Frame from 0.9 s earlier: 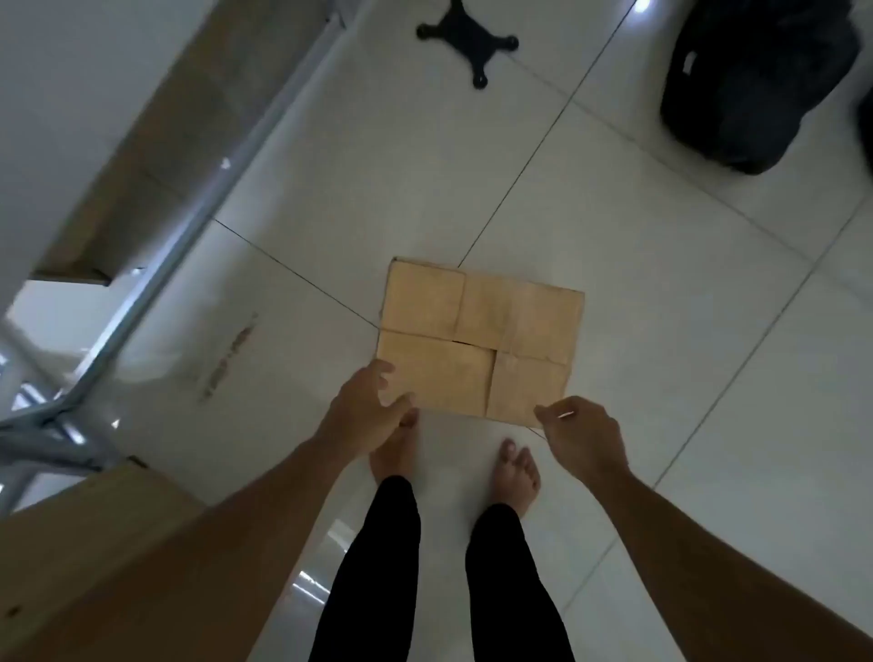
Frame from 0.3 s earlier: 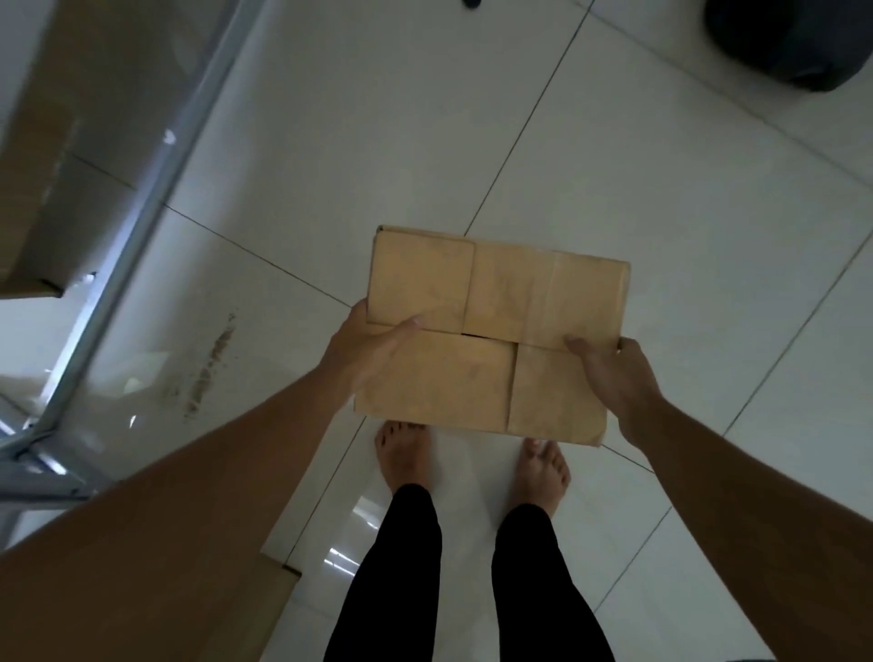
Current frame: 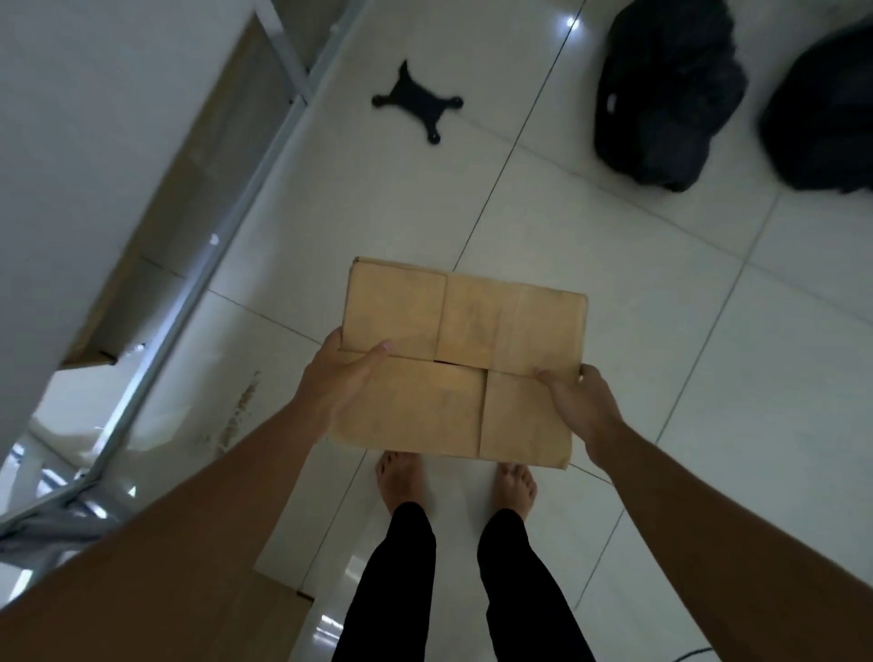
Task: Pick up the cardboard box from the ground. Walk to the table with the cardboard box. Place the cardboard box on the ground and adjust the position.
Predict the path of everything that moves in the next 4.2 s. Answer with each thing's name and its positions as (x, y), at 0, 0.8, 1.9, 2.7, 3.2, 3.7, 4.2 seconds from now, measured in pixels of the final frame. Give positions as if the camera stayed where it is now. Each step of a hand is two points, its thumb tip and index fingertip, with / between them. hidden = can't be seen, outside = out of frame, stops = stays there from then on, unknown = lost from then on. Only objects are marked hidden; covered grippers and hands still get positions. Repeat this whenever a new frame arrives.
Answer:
brown cardboard box: (461, 363) outside outside outside outside outside outside
right hand: (536, 364)/(571, 364) outside outside outside outside outside outside

